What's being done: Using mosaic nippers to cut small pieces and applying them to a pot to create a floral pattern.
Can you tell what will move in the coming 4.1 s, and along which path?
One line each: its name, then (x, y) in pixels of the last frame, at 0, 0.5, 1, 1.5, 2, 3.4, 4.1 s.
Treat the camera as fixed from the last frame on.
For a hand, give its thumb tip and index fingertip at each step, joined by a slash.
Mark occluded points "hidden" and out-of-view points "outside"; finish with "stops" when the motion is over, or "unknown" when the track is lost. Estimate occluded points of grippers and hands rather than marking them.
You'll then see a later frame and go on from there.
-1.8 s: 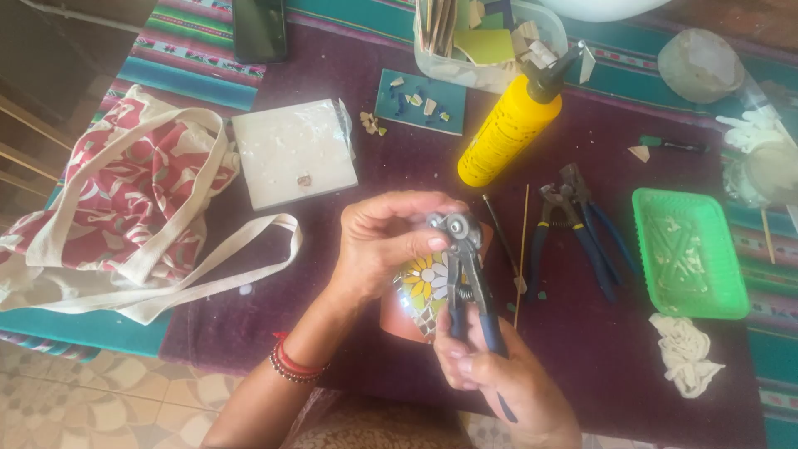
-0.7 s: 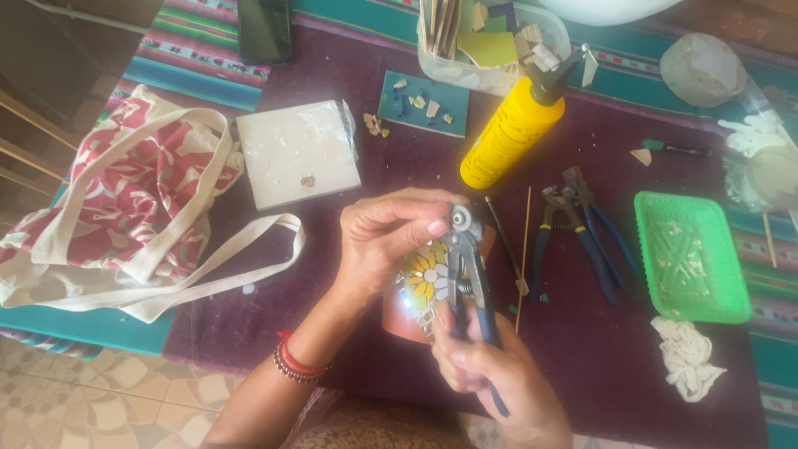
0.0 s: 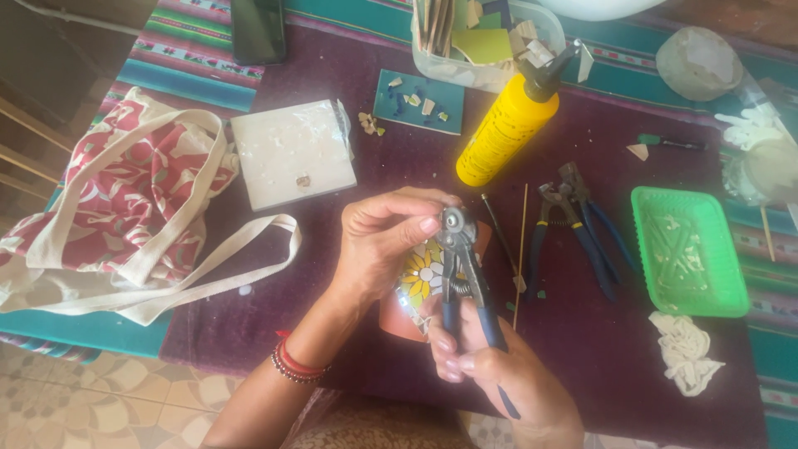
left hand: (436, 225)/(438, 218) (439, 228)/(440, 216) (440, 227)/(439, 212) (449, 231)/(447, 219) (445, 229)/(448, 217) (442, 220)/(445, 211) (408, 187)/(449, 195)
right hand: (458, 360)/(419, 316) (460, 361)/(422, 317) (464, 356)/(435, 328) (459, 363)/(435, 330) (460, 361)/(452, 346) (453, 355)/(438, 331) (444, 355)/(431, 329)

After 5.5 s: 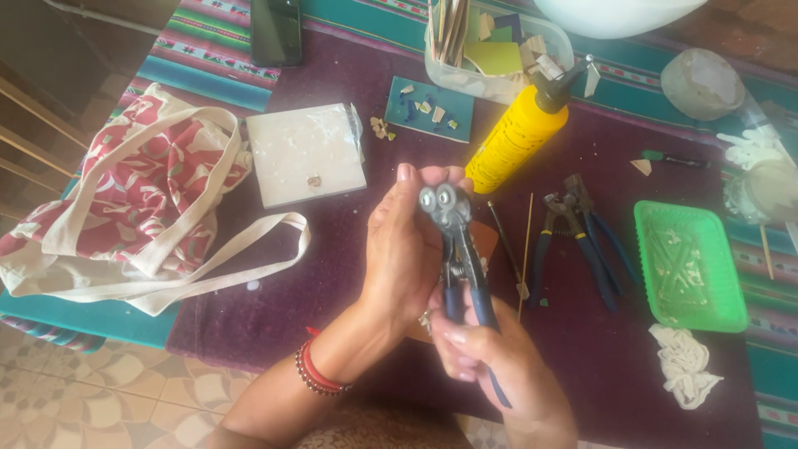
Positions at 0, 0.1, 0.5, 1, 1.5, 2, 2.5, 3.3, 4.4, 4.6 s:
wheeled mosaic nippers with blue handles: (460, 253) (462, 250) (475, 208) (471, 141) (430, 154) (415, 161) (402, 161) (381, 160) stops
left hand: (405, 170)/(438, 178) (409, 167)/(441, 181) (448, 143)/(451, 174) (447, 86)/(454, 136) (407, 155)/(417, 162) (387, 154)/(394, 168) (422, 108)/(434, 128) (435, 93)/(489, 98) (415, 123)/(483, 140) (418, 122)/(486, 139)
right hand: (437, 325)/(431, 323) (443, 314)/(429, 306) (465, 269)/(453, 264) (451, 159)/(459, 169) (409, 189)/(432, 156) (392, 199)/(421, 159) (420, 178)/(416, 149) (481, 180)/(509, 134) (496, 178)/(497, 158) (504, 172)/(513, 147)

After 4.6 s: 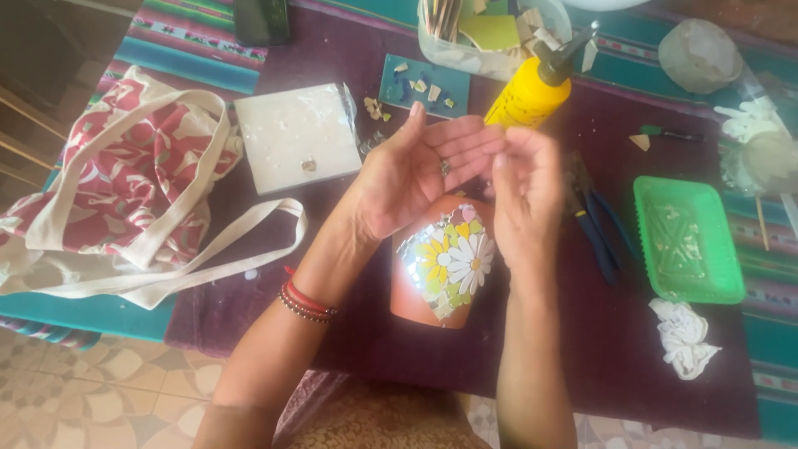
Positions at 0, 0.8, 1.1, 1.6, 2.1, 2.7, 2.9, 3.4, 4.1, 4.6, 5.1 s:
tiny mirror tile shard: hidden hidden hidden (502, 156) (492, 198) (491, 207) (482, 205) (476, 215) (476, 217) (477, 217) (484, 216)
left hand: (415, 104)/(486, 121) (397, 105)/(486, 122) (410, 109)/(486, 123) (434, 118)/(492, 125) (440, 122)/(489, 126) (440, 123)/(491, 126) (439, 121)/(491, 124) (438, 119)/(488, 123) (441, 122)/(490, 124) stops
right hand: (505, 155)/(514, 129) (446, 172)/(447, 165) (454, 160)/(452, 156) (507, 162)/(509, 150) (498, 200)/(487, 193) (494, 212)/(496, 206) (488, 214)/(487, 207) (480, 224)/(480, 214) (479, 228)/(479, 214) (482, 224)/(480, 217) (486, 222)/(486, 215)

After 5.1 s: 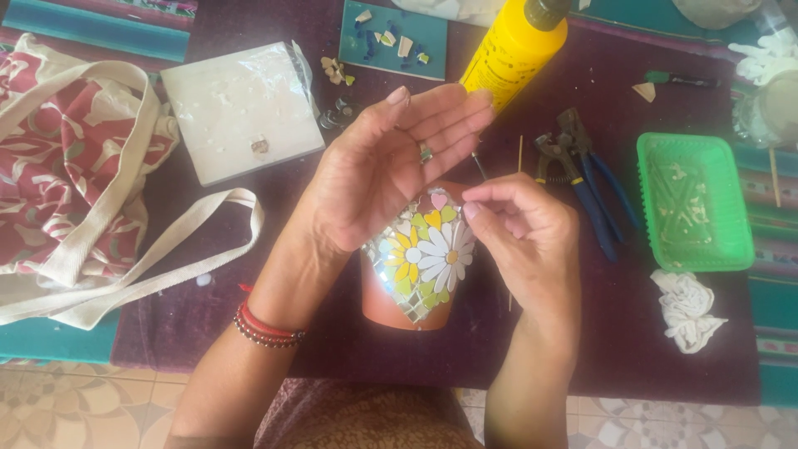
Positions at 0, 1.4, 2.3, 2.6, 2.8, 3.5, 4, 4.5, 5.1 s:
tiny mirror tile shard: (463, 203) (462, 202) (461, 203) (476, 175) (447, 161) hidden hidden hidden hidden
left hand: (402, 96)/(466, 92) (405, 99)/(465, 95) (406, 99)/(467, 94) (371, 72)/(464, 80) (342, 66)/(461, 72) (343, 66)/(465, 80) (343, 69)/(474, 100) (341, 73)/(478, 101) (339, 69)/(477, 87)
right hand: (465, 210)/(465, 201) (465, 205)/(477, 203) (461, 207)/(476, 205) (478, 180)/(484, 179) (457, 163)/(451, 155) (441, 162)/(443, 158) (448, 131)/(435, 129) (442, 130)/(441, 130) (479, 168)/(480, 167)

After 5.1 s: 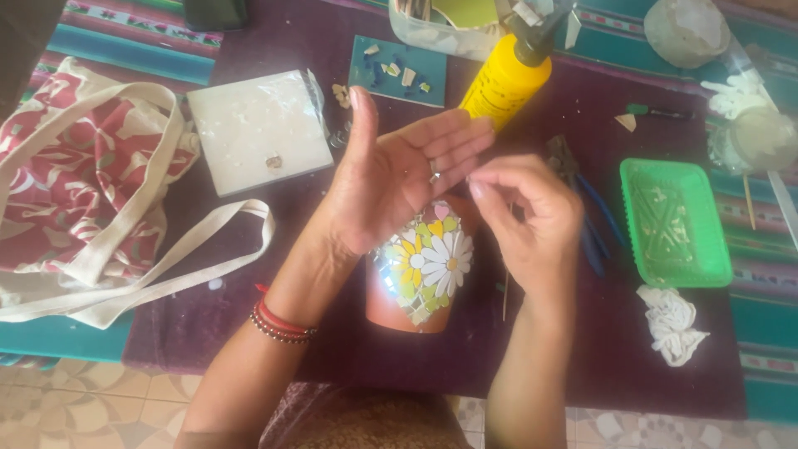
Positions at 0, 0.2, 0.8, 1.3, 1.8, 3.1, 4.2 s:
left hand: (356, 93)/(474, 112) (362, 93)/(475, 113) (366, 95)/(472, 116) (368, 97)/(473, 116) (368, 95)/(473, 117) (375, 98)/(477, 121) (378, 97)/(478, 121)
right hand: (476, 181)/(476, 181) (464, 211)/(464, 203) (457, 211)/(456, 205) (456, 212)/(456, 207) (463, 209)/(455, 206) (457, 204)/(462, 208) (460, 197)/(465, 210)

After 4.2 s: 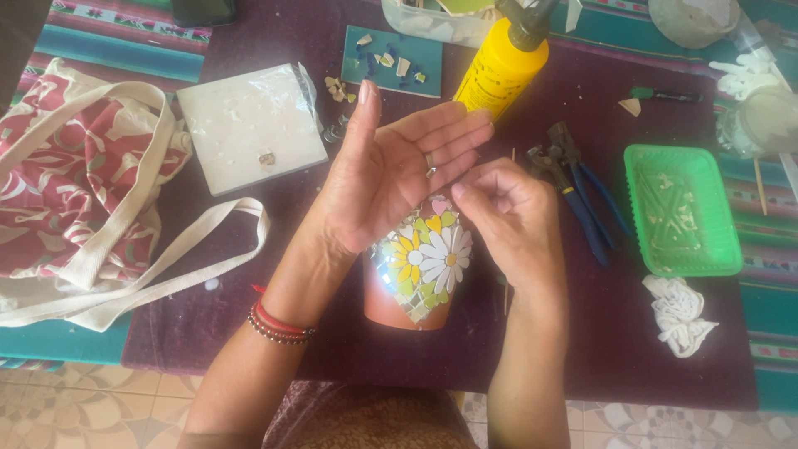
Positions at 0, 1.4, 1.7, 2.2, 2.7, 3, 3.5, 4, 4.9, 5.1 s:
small mirror tile piece: (431, 171) (433, 169) (433, 170) (433, 170) (433, 170) (433, 170) (434, 170) (433, 169) (448, 185) (444, 190)
left hand: (364, 87)/(470, 110) (366, 87)/(472, 109) (368, 88)/(473, 111) (368, 87)/(473, 108) (369, 90)/(475, 108) (369, 88)/(474, 108) (371, 89)/(476, 107) (346, 89)/(462, 86) (337, 86)/(461, 86) (336, 87)/(462, 85)
right hand: (455, 189)/(461, 202) (457, 198)/(453, 196) (459, 199)/(457, 202) (457, 203)/(458, 199) (454, 205)/(456, 201) (452, 209)/(454, 201) (453, 204)/(457, 201) (457, 170)/(452, 158) (457, 186)/(456, 183) (453, 191)/(455, 188)

